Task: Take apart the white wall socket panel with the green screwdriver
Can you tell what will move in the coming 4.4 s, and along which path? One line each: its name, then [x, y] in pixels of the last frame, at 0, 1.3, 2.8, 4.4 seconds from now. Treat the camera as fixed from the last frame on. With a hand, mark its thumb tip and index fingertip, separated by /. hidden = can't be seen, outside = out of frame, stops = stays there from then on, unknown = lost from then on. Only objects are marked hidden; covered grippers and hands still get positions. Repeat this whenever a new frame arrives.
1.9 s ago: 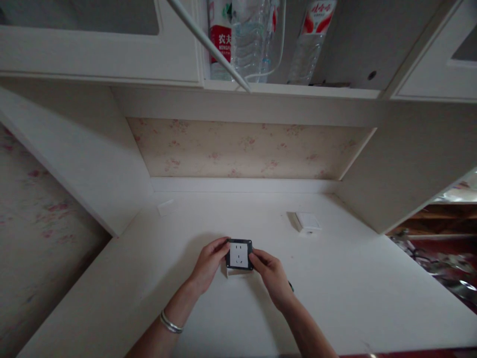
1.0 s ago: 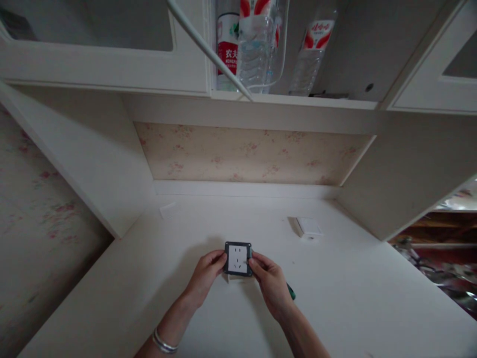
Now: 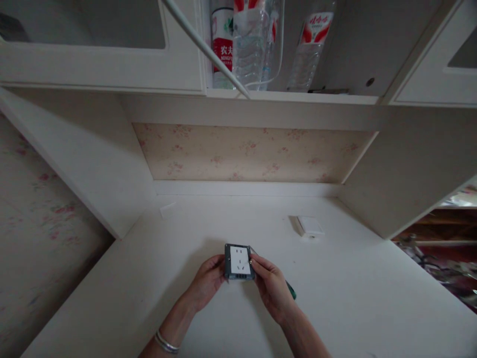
black-framed white socket module: [238, 262] [237, 262] [226, 262] [200, 236]
left hand: [230, 263]/[235, 259] [229, 263]/[231, 257] [216, 257]/[217, 258] [196, 234]/[197, 236]
right hand: [252, 261]/[248, 256] [250, 264]/[247, 256] [231, 263]/[231, 263] [233, 246]/[232, 245]

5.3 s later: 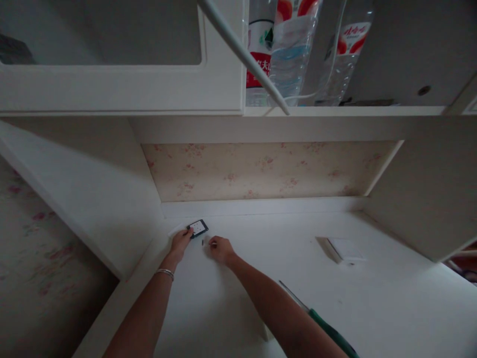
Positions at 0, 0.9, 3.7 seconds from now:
open white mounting box: [268, 333] [237, 275] [211, 231]
left hand: [194, 228]/[195, 233] [177, 251]/[177, 249] [177, 291]/[177, 285]
right hand: [210, 246]/[209, 245] [250, 292]/[244, 288] unknown

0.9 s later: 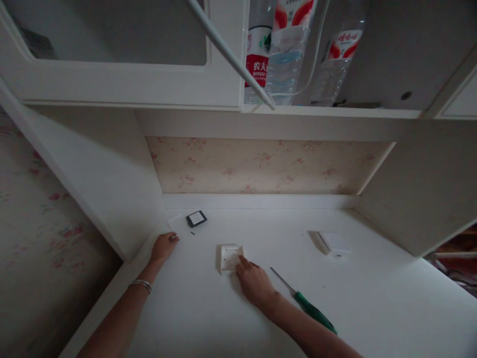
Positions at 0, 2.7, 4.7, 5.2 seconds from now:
open white mounting box: [232, 260] [207, 221] stops
left hand: [177, 238]/[177, 237] [177, 271]/[176, 267] [341, 263]/[324, 230] [338, 260]/[325, 230]

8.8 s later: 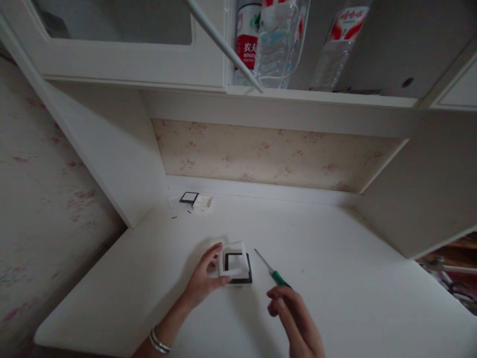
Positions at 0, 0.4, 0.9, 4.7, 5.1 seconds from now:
white square cover frame: [233, 260] [209, 247] [201, 245] [196, 234] [196, 234]
left hand: [228, 278]/[222, 248] [208, 260]/[203, 246] [202, 255]/[199, 248] [235, 283]/[233, 254] [237, 285]/[234, 254]
right hand: [283, 304]/[274, 297] [256, 292]/[253, 290] [255, 294]/[251, 291] unknown

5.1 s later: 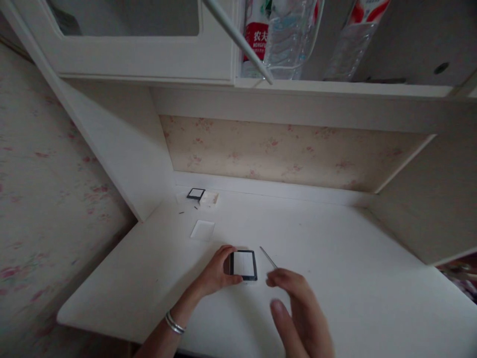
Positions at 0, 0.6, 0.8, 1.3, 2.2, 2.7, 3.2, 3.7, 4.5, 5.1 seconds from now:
green screwdriver: [270, 260] [270, 260] [270, 260] [280, 270] [299, 286] [292, 277] [290, 264] [302, 281] [299, 288] [298, 289]
wall switch unit with black base: [244, 266] [244, 267] [244, 267] [246, 269] [249, 272] stops
white switch rocker: [248, 264] [248, 261] [248, 261] [250, 266] [254, 269] stops
white switch rocker: [238, 264] [239, 265] [239, 265] [241, 267] [244, 271] stops
left hand: [242, 282]/[239, 251] [240, 282]/[240, 252] [240, 282]/[240, 251] [241, 282]/[241, 253] [254, 287]/[257, 257] [253, 284]/[257, 260] [254, 288]/[258, 261] [253, 289]/[258, 262] stops
right hand: [268, 295]/[266, 277] [251, 266]/[250, 253] [251, 267]/[252, 254] [280, 288]/[280, 276] [303, 293]/[294, 289] [293, 282]/[292, 295] [293, 264]/[298, 276] [299, 271]/[304, 290] [295, 283]/[296, 299] [296, 278]/[297, 294]

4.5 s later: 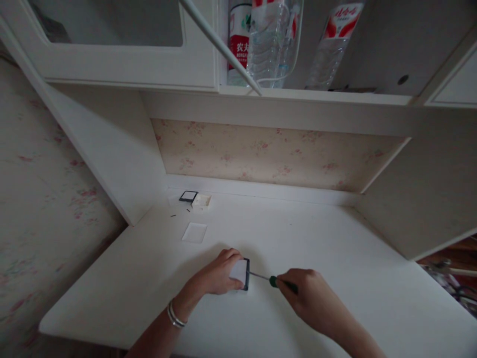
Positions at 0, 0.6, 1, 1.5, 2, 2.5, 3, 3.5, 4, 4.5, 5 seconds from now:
green screwdriver: [277, 282] [281, 285] [281, 290] [279, 292] [280, 297] [281, 302] [276, 297] [271, 280] [262, 270] [268, 278] [277, 277]
wall switch unit with black base: [240, 273] [240, 274] [234, 272] [234, 272] [234, 272] [234, 272] [234, 272] [234, 272] [234, 268] stops
white square cover frame: [195, 233] [195, 233] [195, 233] [218, 223] [224, 207] [223, 204] [220, 198] stops
white switch rocker: [242, 271] [240, 270] [210, 250] [221, 235] [229, 207] [225, 209] [221, 210] [217, 211] stops
white switch rocker: [235, 271] [233, 272] [230, 269] [230, 269] [230, 269] [230, 269] [230, 269] [230, 269] [228, 265] [238, 243] [231, 228]
left hand: [242, 290]/[246, 261] [243, 292]/[248, 262] [219, 252]/[213, 238] [225, 241]/[220, 231] [230, 215]/[224, 211] [242, 221]/[239, 212] [225, 215]/[228, 211] [225, 247]/[230, 238] [228, 285]/[236, 254] [230, 280]/[234, 253] [233, 230]/[235, 227]
right hand: [280, 280]/[281, 296] [283, 276]/[283, 292] [284, 285]/[282, 294] [283, 287]/[279, 298] [286, 294]/[279, 299] [288, 299]/[281, 306] [283, 296]/[278, 300] [276, 281]/[270, 282] [266, 268]/[264, 277] [271, 273]/[269, 282] [284, 276]/[279, 280]

